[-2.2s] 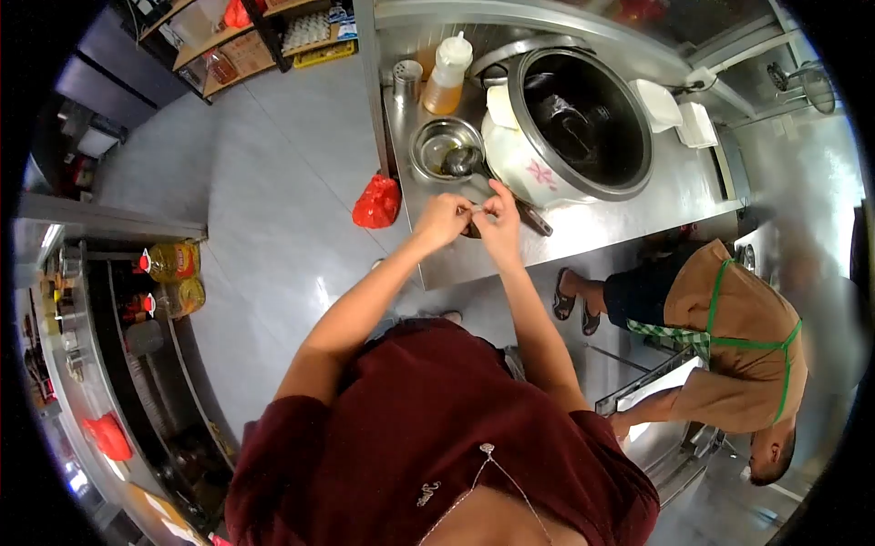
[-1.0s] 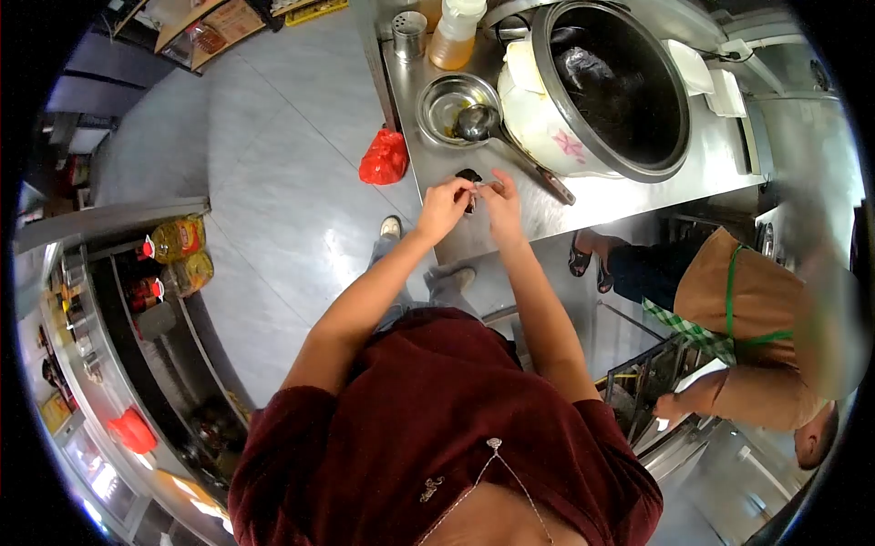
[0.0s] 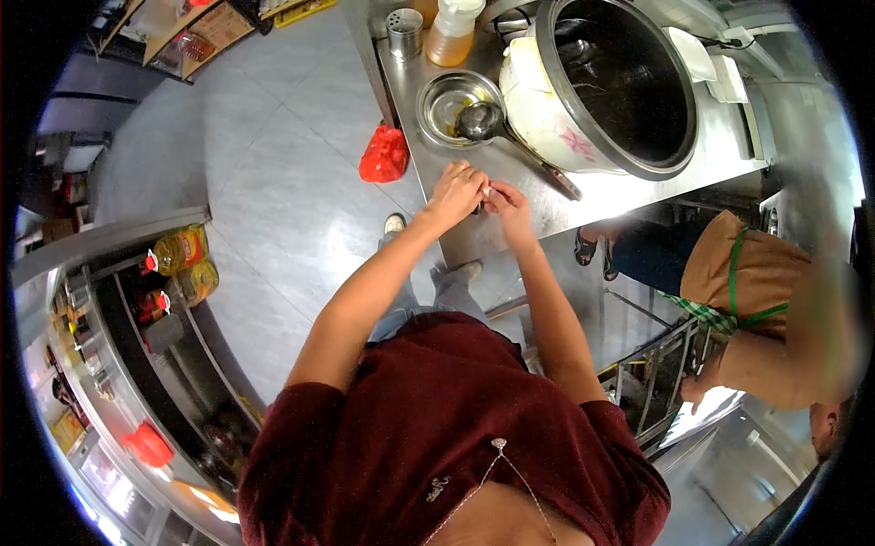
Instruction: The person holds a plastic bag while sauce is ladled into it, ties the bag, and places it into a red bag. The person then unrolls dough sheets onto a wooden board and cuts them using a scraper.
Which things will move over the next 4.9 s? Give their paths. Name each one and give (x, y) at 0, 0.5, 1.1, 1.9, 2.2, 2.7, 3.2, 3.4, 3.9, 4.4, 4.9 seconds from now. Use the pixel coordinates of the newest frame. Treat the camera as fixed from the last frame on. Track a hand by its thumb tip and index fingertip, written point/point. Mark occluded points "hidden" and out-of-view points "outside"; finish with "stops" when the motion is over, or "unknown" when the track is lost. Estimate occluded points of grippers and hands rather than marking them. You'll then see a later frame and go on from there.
small clear bag of dark sauce: (480, 199) (479, 196) (484, 193) (468, 187) (454, 187) (330, 241) (185, 278) (170, 267) (134, 166) (118, 108) (81, 80)
left hand: (481, 189)/(480, 186) (479, 195)/(484, 190) (481, 189)/(482, 182) (469, 199)/(473, 194) (450, 197)/(458, 192) (340, 258)/(335, 240) (193, 286)/(190, 274) (158, 264)/(157, 257) (104, 162)/(111, 158) (90, 97)/(98, 97) unknown
right hand: (490, 192)/(487, 185) (494, 186)/(488, 191) (503, 177)/(498, 183) (500, 180)/(503, 186) (486, 177)/(484, 182) (340, 253)/(355, 264) (180, 283)/(194, 281) (143, 262)/(150, 254) (129, 154)/(123, 150) (116, 98)/(123, 101) unknown

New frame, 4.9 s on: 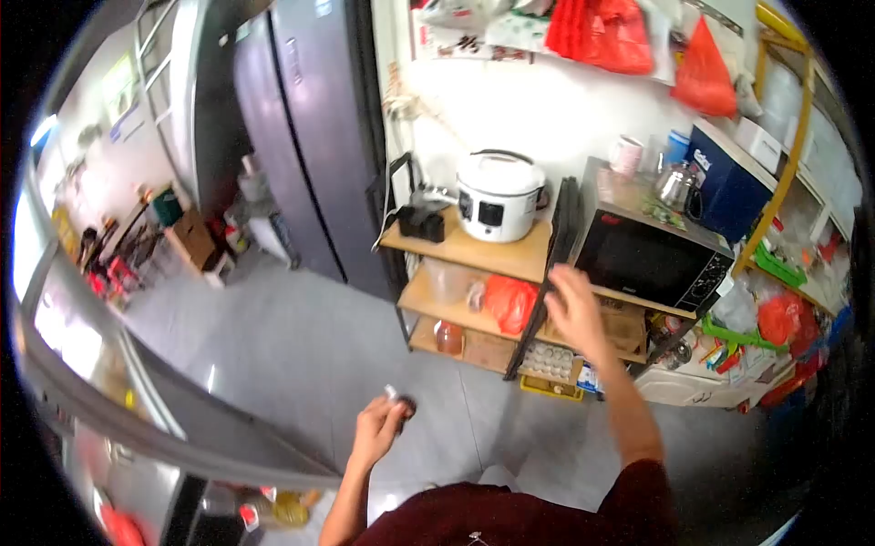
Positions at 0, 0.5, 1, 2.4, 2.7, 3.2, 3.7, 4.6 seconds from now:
small clear bag of dark sauce: (405, 407) (392, 356) (410, 314) outside outside (150, 500) (142, 482) (142, 482)
red plastic takeaway bag: (615, 37) (615, 37) (613, 39) outside outside (138, 526) (117, 504) (115, 503)
left hand: (399, 407)/(405, 413) (373, 336)/(385, 347) (390, 293)/(401, 307) outside outside (134, 489)/(140, 491) (165, 508)/(184, 522) (131, 511)/(133, 508)
right hand: (550, 296)/(554, 275) (595, 68)/(595, 57) (595, 55)/(593, 54) (222, 528)/(223, 531) (187, 519)/(189, 523) (148, 498)/(149, 499) (129, 480)/(131, 477) (135, 515)/(138, 510)

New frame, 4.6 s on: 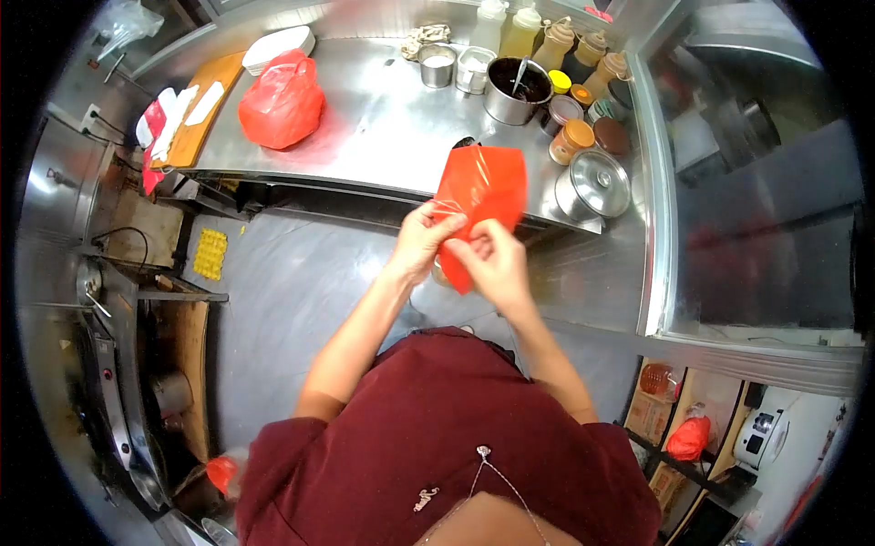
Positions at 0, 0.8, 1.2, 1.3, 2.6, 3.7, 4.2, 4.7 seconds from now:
small clear bag of dark sauce: (466, 142) (466, 142) (466, 142) (466, 142) (466, 142) (466, 142) (374, 117) (393, 115)
red plastic takeaway bag: (481, 202) (452, 235) (463, 252) (467, 250) (386, 150) (417, 132) (426, 132) (442, 137)
left hand: (458, 214)/(460, 208) (374, 241)/(357, 204) (418, 220)/(423, 206) (429, 218)/(434, 206) (304, 105)/(315, 106) (341, 100)/(352, 106) (408, 113)/(411, 92) (429, 135)/(423, 131)
right hand: (466, 237)/(482, 236) (540, 207)/(538, 214) (536, 218)/(547, 205) (498, 239)/(500, 228) (465, 140)/(476, 140) (434, 121)/(449, 117) (445, 134)/(444, 112) (485, 134)/(491, 114)

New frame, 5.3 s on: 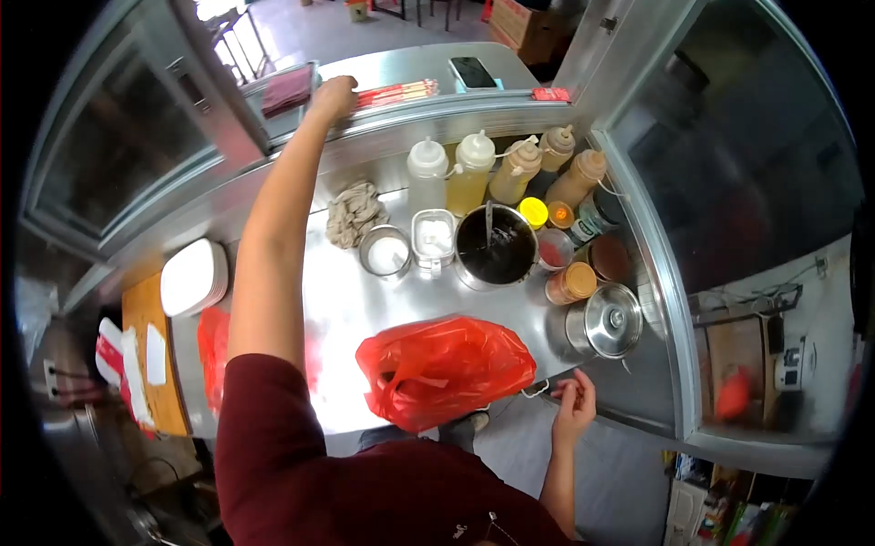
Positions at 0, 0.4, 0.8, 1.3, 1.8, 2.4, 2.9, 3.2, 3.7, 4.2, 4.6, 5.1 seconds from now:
red plastic outer bag: (213, 355) (213, 355) (213, 355) (213, 355) (213, 355) (213, 355) (239, 374) (267, 357) (269, 362) (266, 366) (294, 380) (248, 415)
clear bag of white dough sheets: (238, 383) (238, 383) (238, 383) (238, 383) (238, 383) (238, 383) (238, 383) (238, 383) (242, 374) (206, 403) (160, 407) (200, 363)
chopsticks in red wrapper: (392, 94) (395, 92) (481, 292) (452, 362) hidden hidden hidden hidden hidden hidden hidden hidden
left hand: (353, 96)/(355, 89) (366, 84)/(364, 83) (452, 320)/(456, 314) (431, 365)/(429, 359) (476, 370)/(470, 360) (274, 474)/(272, 470) (182, 415)/(172, 403) (200, 382)/(199, 372) (172, 389)/(178, 386) (180, 383)/(189, 378) (228, 397)/(237, 401) (197, 431)/(208, 432)
right hand: (570, 385)/(575, 371) (572, 392)/(576, 379) (532, 382)/(553, 359) (522, 384)/(524, 380) (531, 427)/(538, 412) (340, 468)/(333, 460) (216, 417)/(206, 407) (249, 424)/(242, 398) (234, 368)/(238, 363) (175, 405)/(179, 405) (97, 388)/(103, 394) (164, 394)/(161, 382)

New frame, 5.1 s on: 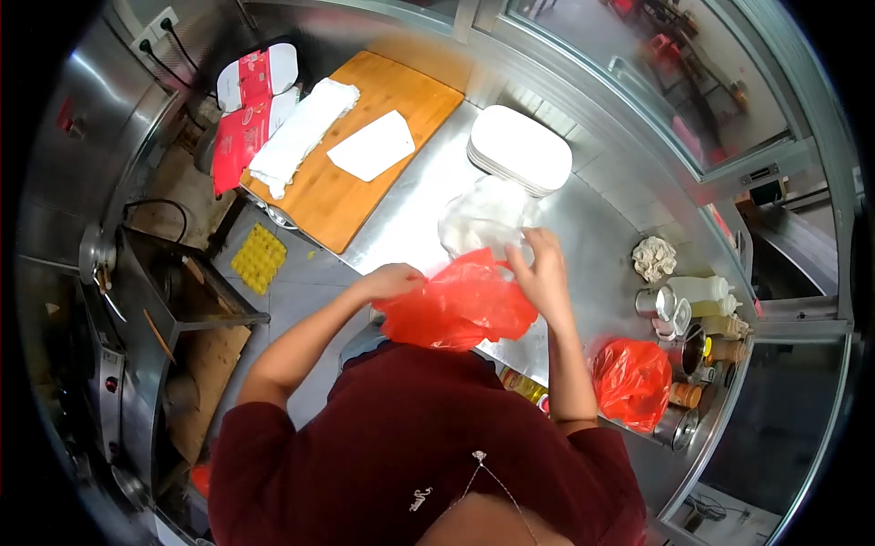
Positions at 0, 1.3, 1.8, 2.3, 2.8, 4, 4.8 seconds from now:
red plastic outer bag: (458, 303) (477, 293) (425, 311) (412, 358) (428, 362) (549, 333) (599, 227)
clear bag of white dough sheets: (485, 221) (485, 221) (485, 221) (485, 221) (485, 221) (506, 227) (503, 232)
left hand: (424, 285)/(420, 291) (469, 318)/(470, 285) (413, 329)/(424, 315) (361, 408)/(347, 361) (428, 379)/(427, 370) (494, 228)/(497, 232) (477, 195)/(480, 198)
right hand: (516, 247)/(522, 232) (478, 284)/(467, 271) (395, 346)/(420, 297) (358, 364)/(355, 350) (444, 371)/(424, 351) (589, 326)/(577, 318) (633, 228)/(623, 218)

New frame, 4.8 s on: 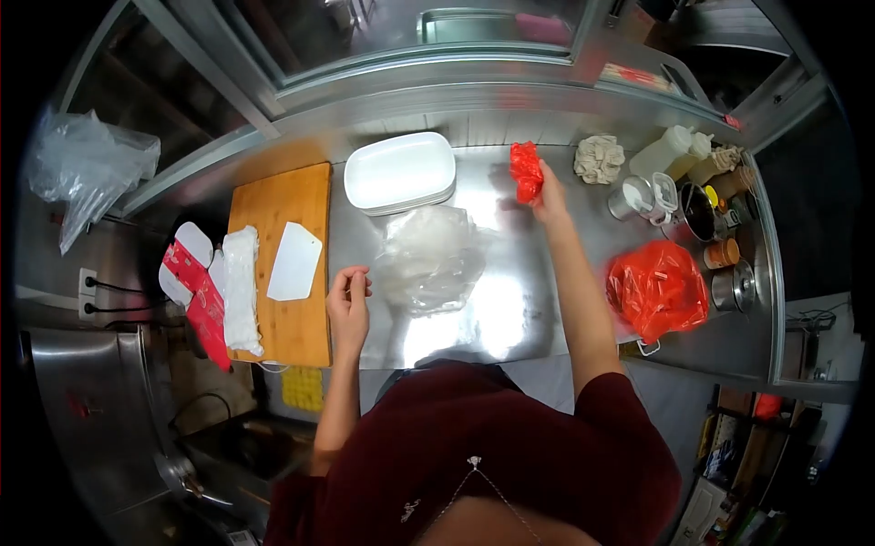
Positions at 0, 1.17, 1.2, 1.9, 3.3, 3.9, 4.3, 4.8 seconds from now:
red plastic outer bag: (526, 172) (635, 488) (638, 499) (714, 519) outside outside (710, 542) (693, 520)
left hand: (359, 274)/(367, 272) (639, 466)/(642, 464) (643, 478)/(647, 477) (715, 516)/(721, 511) (728, 543)/outside outside (709, 544)/outside (692, 521)/(689, 523)
right hand: (542, 160)/(528, 158) (657, 493)/(657, 480) (660, 505)/(660, 492) (715, 525)/(717, 522) (729, 544)/outside (721, 544)/outside outside (615, 528)/(610, 527)

